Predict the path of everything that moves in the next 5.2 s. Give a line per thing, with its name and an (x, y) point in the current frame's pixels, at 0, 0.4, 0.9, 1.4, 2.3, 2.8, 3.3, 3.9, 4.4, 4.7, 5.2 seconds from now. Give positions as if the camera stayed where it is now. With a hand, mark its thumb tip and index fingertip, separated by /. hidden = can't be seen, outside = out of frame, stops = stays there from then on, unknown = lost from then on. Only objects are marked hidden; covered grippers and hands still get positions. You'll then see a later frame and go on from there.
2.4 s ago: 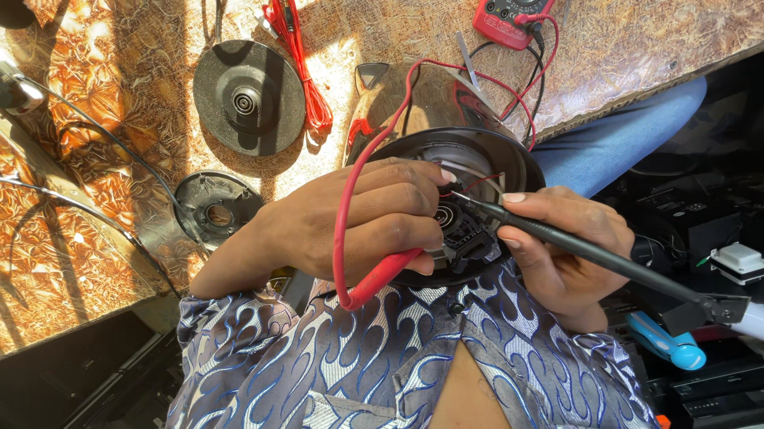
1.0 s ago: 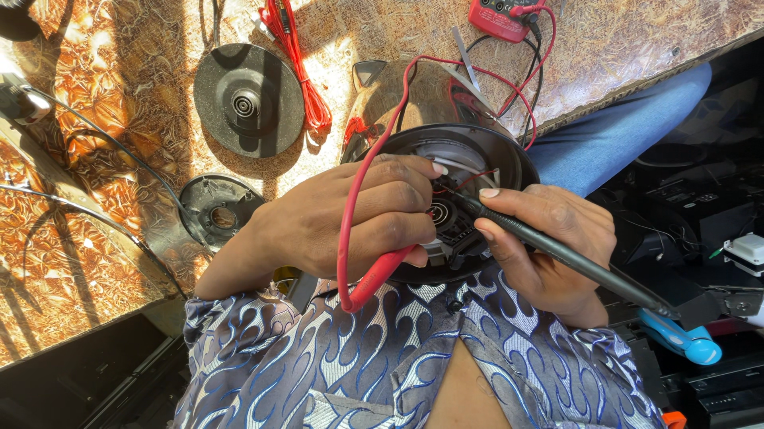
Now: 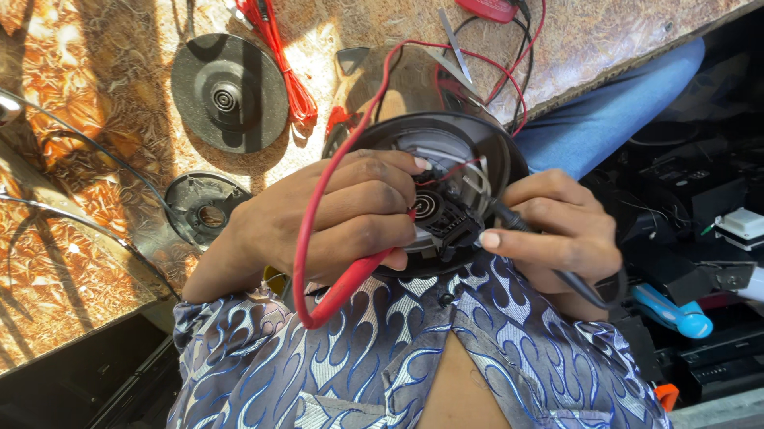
black multimeter probe: (541, 248) (542, 239) (536, 237) (562, 256) (529, 240) (524, 239) (528, 235) (529, 235) (579, 192) (572, 183) (565, 189)
left hand: (406, 260)/(415, 233) (406, 267)/(421, 238) (404, 272)/(424, 243) (401, 280)/(414, 252) (401, 250)/(410, 222) (403, 249)/(412, 222) (403, 249)/(412, 219) (405, 251)/(417, 220) (397, 249)/(399, 219) (402, 245)/(402, 214) (407, 247)/(403, 222)
right hand: (507, 235)/(488, 236) (513, 249)/(511, 235) (513, 235)/(504, 232) (546, 279)/(522, 224) (483, 231)/(481, 198) (476, 233)/(476, 195) (477, 227)/(480, 191) (480, 227)/(483, 190) (522, 212)/(542, 191) (516, 204)/(535, 178) (529, 202)/(531, 186)

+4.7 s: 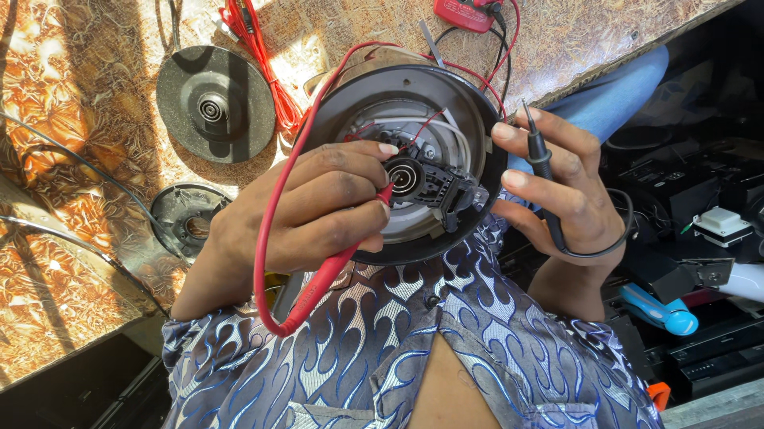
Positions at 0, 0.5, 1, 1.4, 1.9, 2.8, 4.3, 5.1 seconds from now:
steel electric kettle with open base: (403, 136) (408, 136) (408, 136) (403, 143) (398, 145) (393, 146) (387, 123) (395, 126)
red multimeter probe: (334, 262) (342, 263) (340, 263) (341, 270) (341, 278) (337, 281) (329, 292) (332, 290)
black multimeter probe: (546, 181) (540, 188) (535, 188) (542, 194) (508, 227) (513, 222) (546, 161) (546, 167)
left hand: (383, 243)/(382, 214) (388, 245)/(384, 221) (387, 245)/(384, 219) (380, 253)/(386, 224) (383, 255)/(385, 232) (378, 256)/(381, 232) (345, 263)/(377, 241) (346, 261)/(379, 242)
right hand: (495, 203)/(511, 177) (507, 202)/(507, 185) (506, 202)/(499, 184) (533, 185)/(509, 188) (489, 248)/(461, 189) (460, 226)/(438, 176) (507, 176)/(528, 161) (509, 196)/(537, 168)

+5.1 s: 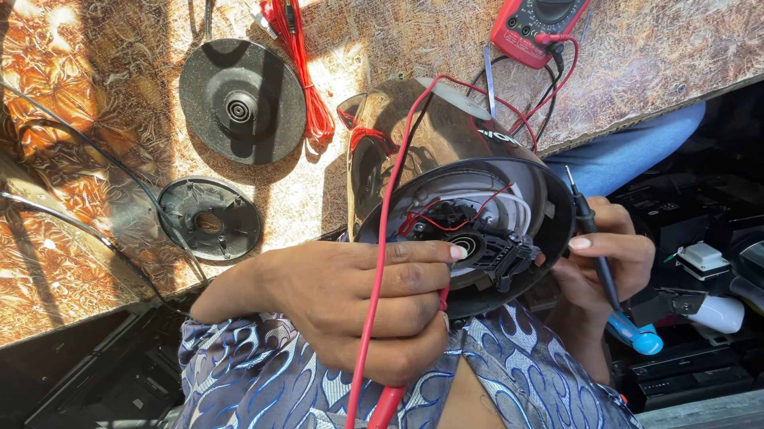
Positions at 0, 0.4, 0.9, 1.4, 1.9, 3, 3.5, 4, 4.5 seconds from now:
steel electric kettle with open base: (454, 188) (454, 187) (454, 188) (453, 192) (457, 195) (465, 200) (482, 201) (489, 205) (487, 209)
red multimeter probe: (395, 389) (397, 388) (396, 392) (396, 390) (399, 393) (394, 372) (437, 319) (455, 333) (477, 338)
black multimeter probe: (594, 244) (590, 242) (593, 264) (596, 277) (608, 295) (600, 302) (578, 305) (575, 309) (569, 311)
left hand: (414, 363)/(440, 334) (416, 363)/(442, 334) (420, 365)/(442, 336) (422, 364)/(441, 336) (425, 365)/(444, 338) (446, 352)/(454, 310) (488, 323)/(481, 275) (509, 331)/(505, 292) (527, 343)/(513, 295)
right hand: (549, 263)/(585, 244) (550, 254)/(576, 239) (554, 261)/(577, 255) (566, 275)/(583, 281) (565, 288)/(590, 300) (559, 296)/(576, 307) (527, 297)/(555, 311) (524, 303)/(553, 317) (517, 302)/(546, 317)

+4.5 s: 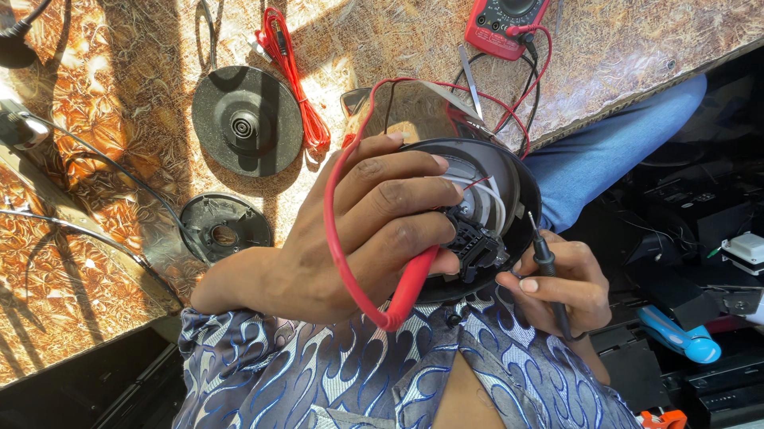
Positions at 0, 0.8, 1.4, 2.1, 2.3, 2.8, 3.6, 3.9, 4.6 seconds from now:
steel electric kettle with open base: (443, 174) (442, 176) (452, 182) (455, 182) (455, 182) stops
red multimeter probe: (414, 274) (462, 278) (488, 290) (463, 280) (476, 290) (483, 296) (481, 301) (485, 301) (473, 290)
black multimeter probe: (550, 278) (546, 279) (543, 283) (542, 286) (542, 285) (532, 287) stops
left hand: (458, 272)/(448, 234) (468, 235)/(463, 229) (473, 240)/(475, 227) (491, 258)/(481, 223) (497, 260)/(480, 226) (499, 266)/(483, 230) (495, 263)/(475, 231) (483, 256)/(477, 238) (493, 259)/(478, 229)
right hand: (501, 276)/(526, 285) (497, 278)/(524, 289) (495, 281)/(523, 289) (497, 282)/(519, 289) (497, 281)/(522, 290) (491, 286)/(508, 295) stops

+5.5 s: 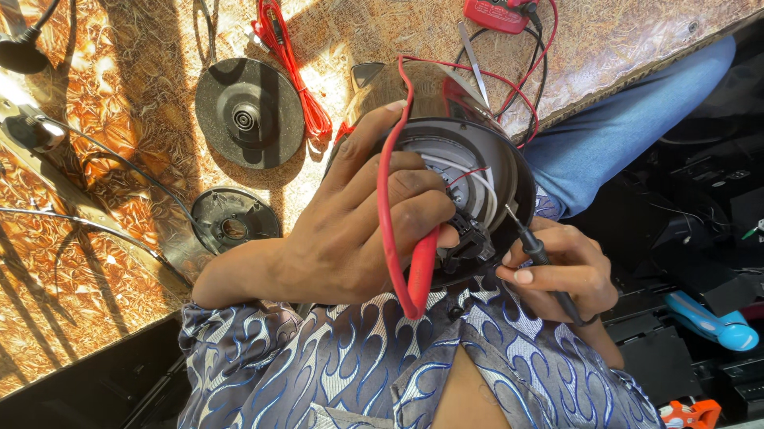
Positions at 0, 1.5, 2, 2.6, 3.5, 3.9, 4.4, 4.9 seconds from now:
steel electric kettle with open base: (430, 161) (431, 166) (433, 165) (451, 176) (462, 170) (451, 183) (426, 193) (408, 189)
red multimeter probe: (424, 260) (434, 259) (433, 274) (486, 301) (452, 266) (452, 268) (447, 260) (450, 258)
black multimeter probe: (544, 265) (561, 269) (564, 272) (563, 276) (554, 273) (584, 301) (539, 308) (544, 302)
left hand: (453, 242)/(447, 204) (457, 243)/(451, 207) (459, 251)/(449, 213) (483, 248)/(467, 231) (484, 246)/(467, 215) (479, 258)/(471, 222) (444, 249)/(451, 226) (437, 242)/(456, 223)
right hand: (495, 267)/(523, 276) (527, 269)/(537, 281) (528, 275)/(535, 284) (530, 280)/(541, 287) (527, 281)/(532, 276) (560, 315)/(545, 285) (488, 295)/(483, 259) (474, 280)/(481, 250)

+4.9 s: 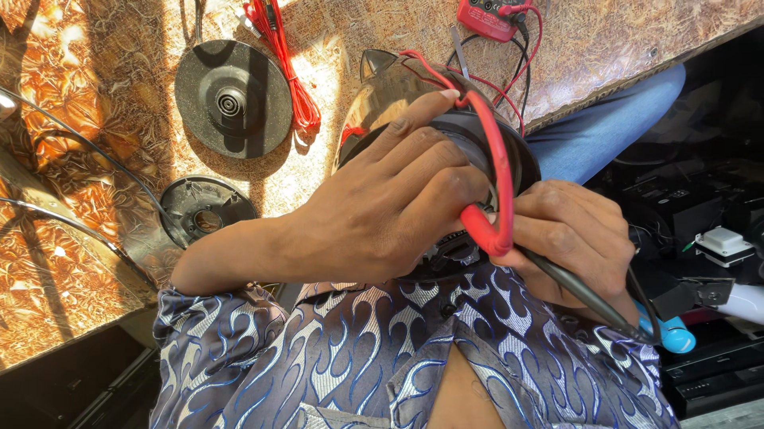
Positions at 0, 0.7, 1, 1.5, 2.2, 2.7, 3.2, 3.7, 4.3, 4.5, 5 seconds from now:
steel electric kettle with open base: (437, 153) (427, 122) (436, 120) (443, 119) (447, 121) (469, 140) (467, 125) (435, 80) (410, 65) (415, 68) (439, 101)
red multimeter probe: (476, 224) (465, 228) (463, 231) (465, 228) (461, 224) (474, 217) (454, 226) (340, 174) (333, 155) (346, 144) (385, 148)
black multimeter probe: (559, 274) (553, 274) (557, 274) (554, 268) (547, 278) (549, 268) (588, 254) (611, 247) (574, 261) (574, 268) (544, 257)
left hand: (468, 204)/(480, 191) (450, 182)/(484, 178) (461, 187)/(477, 177) (463, 186)/(479, 179) (469, 191)/(473, 184) (479, 201)/(489, 182) (490, 212)/(481, 185) (420, 197)/(439, 172) (401, 182)/(427, 161) (408, 169)/(440, 156) (430, 188)/(451, 172)
right hand: (490, 254)/(493, 227) (491, 263)/(481, 229) (485, 258)/(485, 224) (491, 246)/(489, 216) (484, 241)/(485, 218) (495, 252)/(482, 216) (562, 259)/(543, 220) (637, 275)/(595, 242) (533, 270)/(536, 239) (528, 274)/(536, 243) (489, 241)/(497, 215)

